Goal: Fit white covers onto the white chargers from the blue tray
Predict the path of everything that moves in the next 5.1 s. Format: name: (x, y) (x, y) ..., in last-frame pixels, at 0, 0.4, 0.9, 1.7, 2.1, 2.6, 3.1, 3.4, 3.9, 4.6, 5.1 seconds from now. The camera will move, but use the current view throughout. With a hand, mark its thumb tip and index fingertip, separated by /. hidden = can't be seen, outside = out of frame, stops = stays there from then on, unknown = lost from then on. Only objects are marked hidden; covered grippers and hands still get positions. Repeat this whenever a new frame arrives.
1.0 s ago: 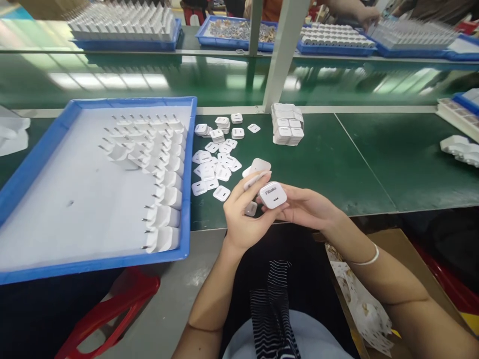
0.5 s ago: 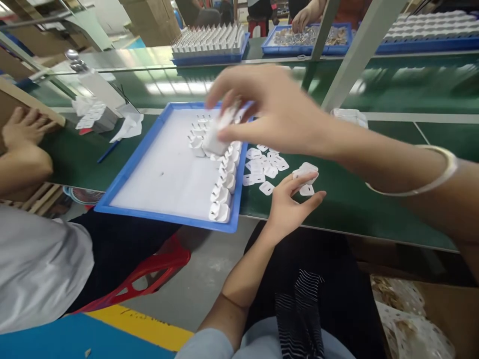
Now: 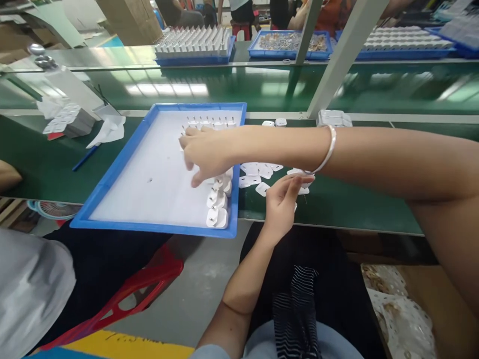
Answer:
small stack of white covers: (301, 177) (297, 172) (302, 163) (327, 127) (331, 136) (333, 135) (341, 131) (338, 134) (338, 128) (347, 135) (356, 132)
left hand: (298, 175)/(316, 181) (283, 168)/(306, 174) (305, 147)/(304, 164) (338, 128)/(313, 133) (345, 142)/(325, 145) (347, 136)/(330, 143) (360, 132)/(335, 132) (351, 133)/(339, 135) (348, 131)/(329, 126) (359, 121)/(338, 123) (374, 116)/(347, 121)
right hand: (195, 181)/(194, 169) (303, 171)/(287, 149) (316, 157)/(314, 156) (324, 141)/(321, 137) (343, 132)/(333, 129) (350, 130)/(336, 140) (367, 116)/(352, 125) (368, 120)/(352, 130) (351, 133)/(348, 136) (359, 130)/(343, 131) (365, 129)/(350, 133)

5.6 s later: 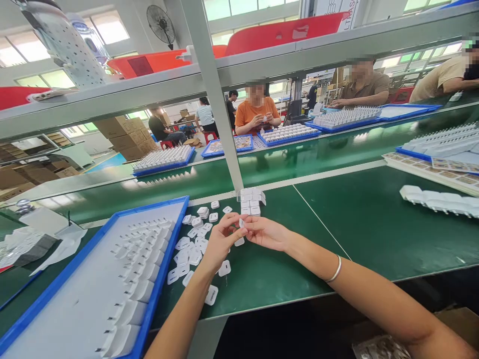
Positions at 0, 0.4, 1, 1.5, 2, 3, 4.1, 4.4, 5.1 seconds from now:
small stack of white covers: (242, 222) (238, 221) (208, 260) (208, 261) (198, 259) (197, 263) (205, 270) (199, 262) (184, 264)
white square cover: hidden hidden hidden hidden (220, 255) (227, 258) (207, 269) hidden hidden
white square cover: hidden hidden (226, 271) (226, 271) (226, 271) (226, 271) (226, 271) (228, 272) (217, 276)
left hand: (249, 228)/(248, 217) (243, 224)/(240, 210) (211, 264)/(209, 244) (204, 261)/(215, 259) (191, 257)/(198, 246) (196, 263)/(198, 251) (201, 268)/(214, 259) (192, 260)/(199, 250) (176, 266)/(180, 256)
right hand: (242, 225)/(242, 221) (242, 218)/(242, 216) (241, 245)/(243, 238) (215, 253)/(214, 262) (220, 247)/(218, 245) (231, 262)/(228, 256) (211, 273)/(200, 268) (224, 275)/(225, 266) (218, 272)/(215, 282)

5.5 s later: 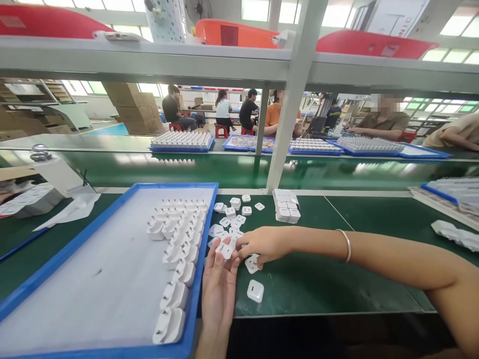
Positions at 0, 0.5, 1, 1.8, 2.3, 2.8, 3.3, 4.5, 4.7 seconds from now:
small stack of white covers: (226, 248) (227, 250) (228, 250) (248, 249) (247, 251) (238, 248) (249, 250) (238, 248) (244, 252)
white square cover: (253, 263) (255, 261) (259, 262) (273, 252) (249, 251) hidden hidden hidden hidden
white square cover: hidden hidden hidden (260, 247) (259, 248) (258, 248) (266, 234) hidden hidden
white square cover: (255, 290) (255, 290) (255, 290) (255, 290) (255, 290) (255, 290) (255, 290) (262, 289) (269, 271)
left hand: (221, 249)/(218, 239) (223, 251)/(220, 240) (224, 250)/(222, 239) (239, 247)/(232, 235) (179, 297)/(186, 265) (183, 277)/(172, 249) (242, 244)/(247, 239) (235, 245)/(230, 237) (239, 253)/(231, 239)
right hand: (258, 269)/(242, 265) (260, 268)/(249, 265) (261, 272)/(253, 263) (269, 258)/(268, 250) (245, 250)/(252, 250) (258, 247)/(263, 240) (268, 232)/(270, 235) (266, 301)/(260, 291) (267, 277)/(272, 276)

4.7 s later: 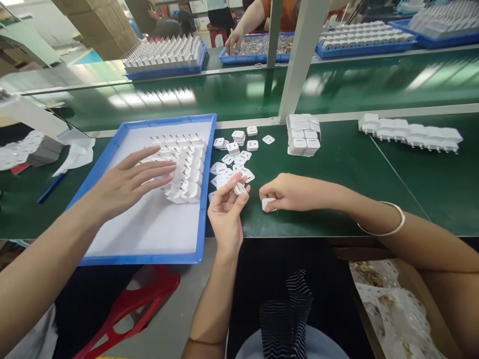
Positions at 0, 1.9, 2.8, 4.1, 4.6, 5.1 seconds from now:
white square cover: (268, 203) (248, 179) hidden hidden hidden hidden
white square cover: hidden hidden hidden (246, 161) (251, 164) (254, 176)
left hand: (234, 190)/(226, 176) (228, 182)/(231, 175) (172, 167)/(178, 157) unknown
right hand: (265, 209)/(271, 208) (249, 181)/(243, 174) (256, 174)/(256, 171) (248, 162)/(247, 159) (247, 166)/(247, 161) (249, 174)/(254, 173)

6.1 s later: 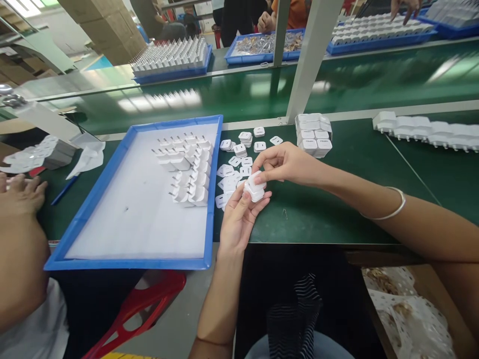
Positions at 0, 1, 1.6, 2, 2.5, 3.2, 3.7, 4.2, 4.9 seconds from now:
small stack of white covers: (254, 187) (257, 203) (250, 199) (249, 200) (251, 196) (255, 203) (253, 206) (273, 123) (270, 128)
left hand: (250, 188)/(252, 181) (252, 200)/(258, 191) (248, 195)/(251, 185) (245, 195)/(251, 187) (246, 195)/(255, 185) (246, 203)/(252, 193) (245, 203)/(255, 191) (249, 205)/(259, 182) (254, 210)/(263, 183)
right hand: (251, 185)/(255, 180) (252, 194)/(242, 192) (260, 201)/(244, 198) (257, 205)/(241, 199) (254, 202)/(244, 194) (256, 206)/(254, 205) (258, 206)/(252, 200) (273, 131)/(272, 122) (271, 136)/(270, 127)

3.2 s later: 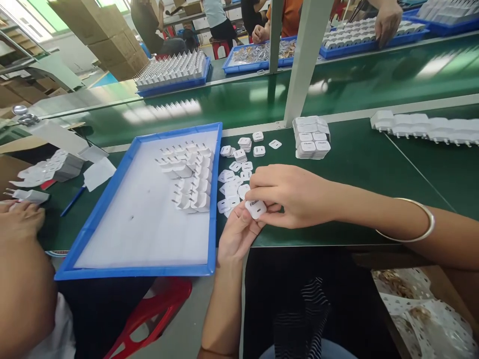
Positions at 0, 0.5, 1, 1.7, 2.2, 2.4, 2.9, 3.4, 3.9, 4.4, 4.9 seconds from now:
small stack of white covers: (256, 207) (254, 210) (271, 128) (269, 132) stops
white square cover: (275, 144) (275, 144) (275, 144) (275, 144) (272, 144) (273, 144) (273, 148) (238, 198) hidden hidden hidden
left hand: (247, 207)/(254, 197) (246, 207)/(256, 195) (250, 209)/(259, 186) (255, 214)/(263, 187) (255, 210)/(264, 188) (256, 210)/(263, 188) (260, 215)/(267, 193) (287, 252)/(292, 251) (291, 253)/(295, 255) (275, 226)/(272, 216) (276, 215)/(246, 198)
right hand: (257, 210)/(256, 209) (259, 210)/(253, 204) (272, 136)/(271, 126) (271, 140)/(269, 131) (273, 145)/(279, 137) (272, 150)/(277, 137) (275, 150)/(277, 142) (244, 193)/(250, 185) (233, 200)/(234, 181) (231, 172)/(222, 172) (264, 181)/(253, 184)

